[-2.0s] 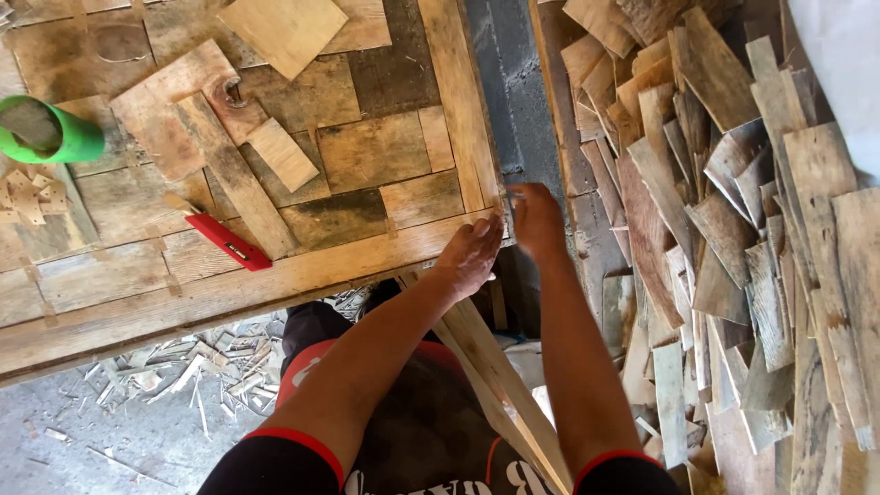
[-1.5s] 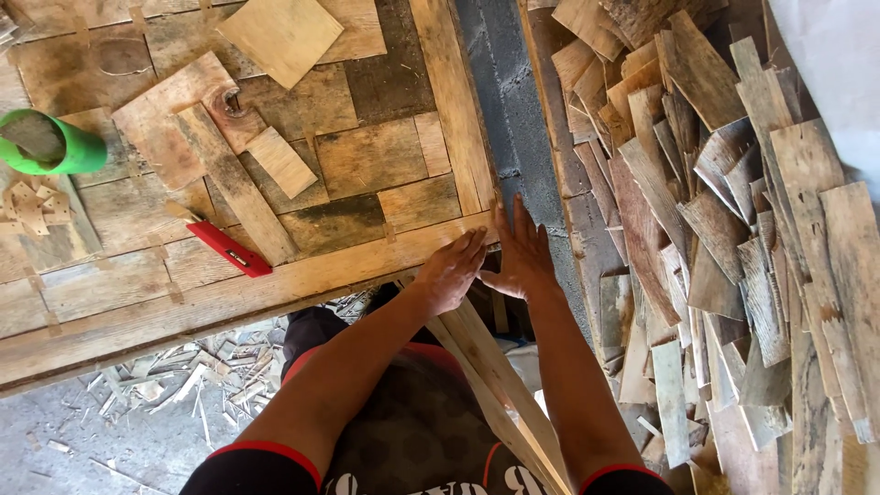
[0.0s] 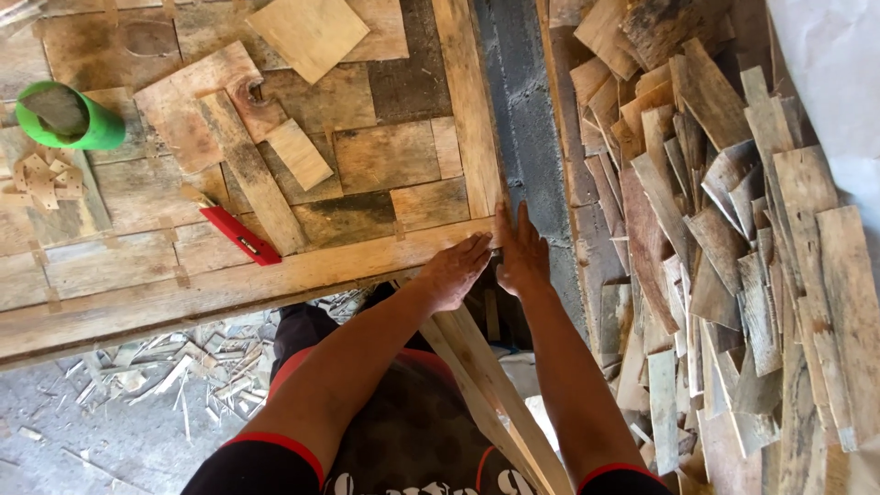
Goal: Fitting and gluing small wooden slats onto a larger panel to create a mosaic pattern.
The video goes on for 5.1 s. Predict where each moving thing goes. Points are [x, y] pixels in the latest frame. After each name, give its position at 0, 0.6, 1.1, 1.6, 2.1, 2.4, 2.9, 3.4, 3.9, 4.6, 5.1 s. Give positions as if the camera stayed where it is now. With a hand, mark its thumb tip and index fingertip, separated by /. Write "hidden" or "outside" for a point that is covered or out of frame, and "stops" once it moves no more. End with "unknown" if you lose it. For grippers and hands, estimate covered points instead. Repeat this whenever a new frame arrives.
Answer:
small brown tape strip: hidden hidden hidden hidden hidden hidden [66, 214] [59, 157] [67, 126] [56, 116] [53, 122]
left hand: [454, 291]/[487, 248] [449, 296]/[475, 257] [355, 324]/[355, 293] [94, 243]/[93, 250] [81, 217]/[74, 216] [86, 219]/[80, 219] [67, 215]/[63, 213] [29, 152]/[25, 147] [65, 129]/[31, 122] [52, 119]/[34, 120] [50, 129]/[5, 103]
right hand: [498, 273]/[501, 205] [500, 277]/[503, 216] [503, 283]/[513, 246] [293, 241]/[292, 224] [183, 246]/[177, 227] [167, 245]/[162, 225] [68, 211]/[58, 188] [93, 155]/[91, 152] [72, 122]/[92, 100] [67, 109]/[67, 82] [66, 113]/[53, 71]

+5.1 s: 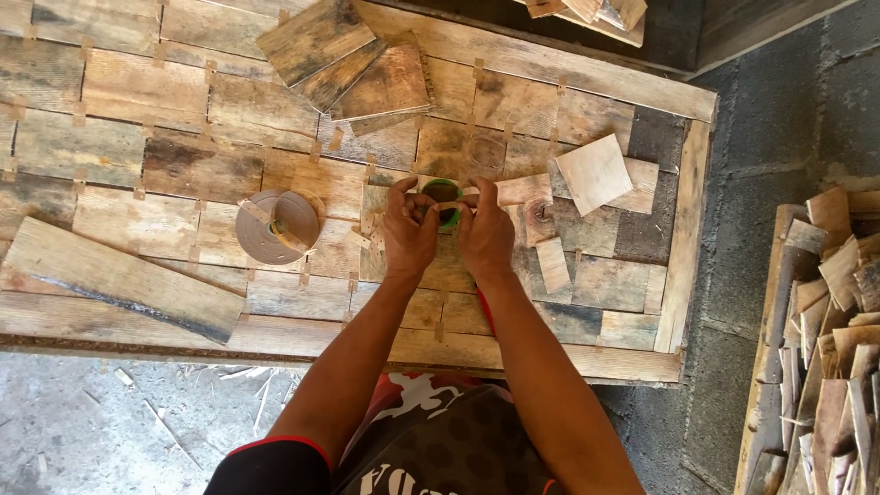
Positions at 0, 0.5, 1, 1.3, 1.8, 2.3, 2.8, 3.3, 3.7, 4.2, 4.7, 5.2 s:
small brown tape strip: [447, 206] [445, 201] [442, 201] [444, 205] [557, 236] [707, 172] [713, 133] [716, 120] [706, 125] [703, 129] [706, 128] [690, 124]
left hand: [437, 207]/[420, 179] [432, 199]/[414, 179] [432, 202]/[418, 185] [435, 211]/[412, 196] [546, 244]/[520, 220] [624, 275]/[629, 248] [675, 228]/[689, 192] [687, 164]/[695, 145] [687, 160]/[693, 148] [694, 153]/[699, 145] stops
right hand: [462, 205]/[476, 179] [443, 201]/[461, 188] [452, 195]/[458, 191] [473, 197]/[474, 195] [562, 225]/[561, 226] [713, 168]/[713, 168] [720, 126]/[714, 132] [717, 114]/[715, 117] [710, 116]/[710, 118] [706, 117]/[709, 118] [707, 117]/[717, 108] [699, 107]/[700, 114]

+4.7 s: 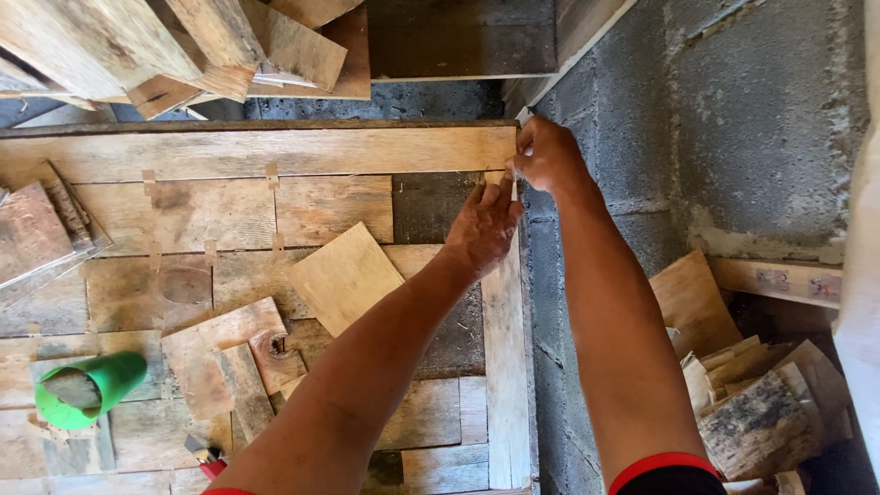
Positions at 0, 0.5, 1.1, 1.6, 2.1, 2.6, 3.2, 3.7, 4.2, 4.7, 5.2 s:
left hand: [502, 216]/[507, 203] [496, 221]/[504, 207] [490, 235]/[504, 206] [470, 321]/[468, 290] outside outside outside outside outside outside outside
right hand: [507, 165]/[519, 149] [504, 150]/[519, 154] [504, 167]/[515, 169] [505, 181]/[518, 177] [502, 239]/[526, 229] outside/[226, 479] outside outside/[36, 477] outside/[55, 475] outside/[44, 485] outside

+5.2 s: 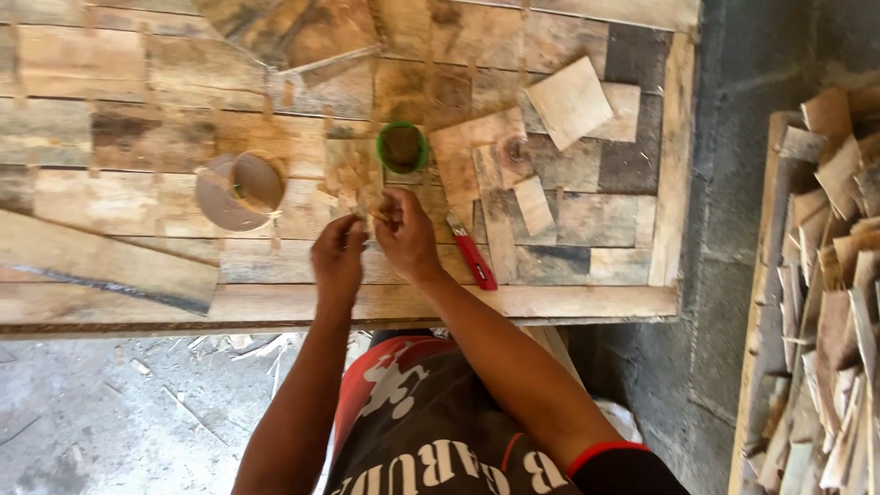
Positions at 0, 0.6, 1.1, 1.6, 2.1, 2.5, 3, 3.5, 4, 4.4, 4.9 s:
small brown tape strip: [375, 214] [393, 185] [395, 161] [403, 161] [405, 158] [385, 154] [397, 146] [401, 139] [401, 154] [407, 173] [531, 248]
left hand: [358, 226]/[358, 219] [382, 184]/[381, 176] [381, 161]/[362, 140] [399, 152]/[368, 143] [395, 152]/[373, 130] [387, 154]/[362, 132] [389, 143]/[364, 129] [394, 141]/[375, 125] [392, 149]/[374, 130] [403, 177]/[378, 169] [526, 254]/[506, 234]
right hand: [378, 220]/[386, 190] [400, 188]/[412, 166] [407, 162]/[424, 146] [408, 161]/[430, 148] [420, 157]/[436, 135] [419, 157]/[433, 130] [411, 141]/[425, 132] [438, 135]/[422, 133] [407, 146]/[422, 139] [439, 161]/[444, 154] [542, 249]/[541, 246]

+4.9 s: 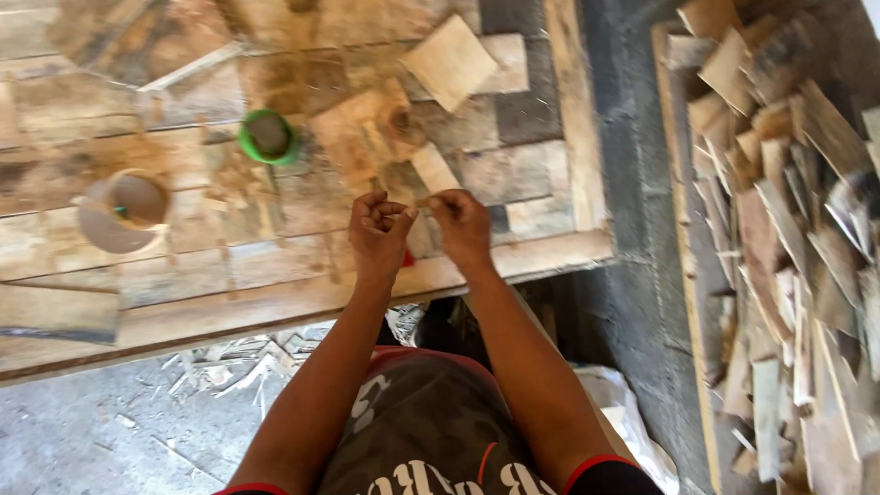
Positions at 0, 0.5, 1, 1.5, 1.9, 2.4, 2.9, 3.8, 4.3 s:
small brown tape strip: [419, 205] [605, 252] [574, 240] stops
left hand: [411, 211]/[387, 195] [534, 313]/[538, 285] [547, 290]/[552, 263] [541, 280]/[556, 260] [554, 278]/[572, 253] [556, 292]/[572, 251] [560, 303]/[574, 252] [561, 307]/[575, 252] [564, 315]/[570, 255]
right hand: [433, 203]/[435, 202] [605, 250]/[604, 250] [573, 237]/[573, 239] [567, 231]/[567, 235] [567, 233]/[568, 233] [568, 229]/[572, 224] [566, 232]/[580, 230] [566, 234]/[584, 228] [568, 240]/[585, 230]

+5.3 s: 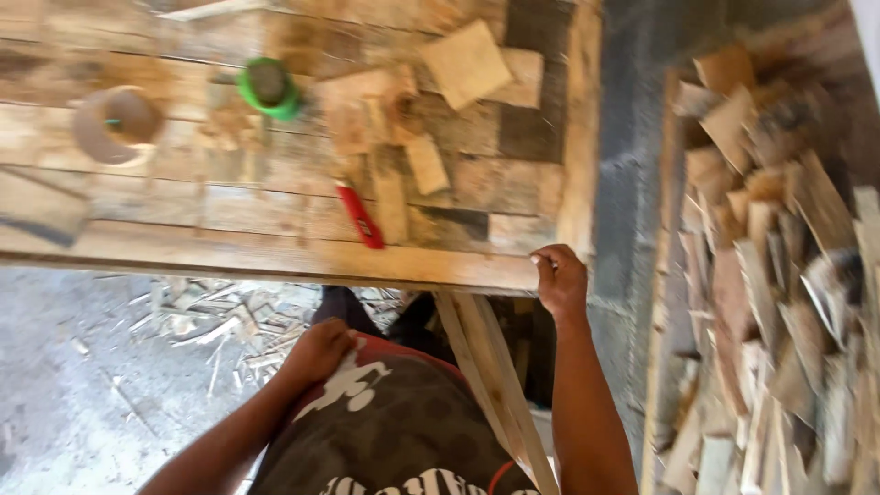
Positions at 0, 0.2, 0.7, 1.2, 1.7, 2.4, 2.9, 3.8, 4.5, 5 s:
small brown tape strip: hidden hidden hidden [281, 168] [277, 164] [264, 90] [290, 103] [285, 98] [288, 99] [294, 104]
left hand: [355, 336]/[349, 339] [321, 343]/[319, 342] [246, 330]/[249, 331] [204, 291]/[214, 285] [232, 160]/[237, 154] [238, 93]/[232, 81] [291, 102]/[267, 96] [272, 93]/[252, 61] [271, 95]/[249, 74] [270, 97]/[249, 79]
right hand: [535, 257]/[535, 256] [463, 230]/[460, 226] [278, 176]/[287, 166] [277, 165]/[286, 161] [276, 161]/[279, 156] [286, 102]/[297, 91] [284, 103]/[307, 96] [291, 97]/[305, 77] [302, 101]/[325, 92] [313, 102]/[328, 104]

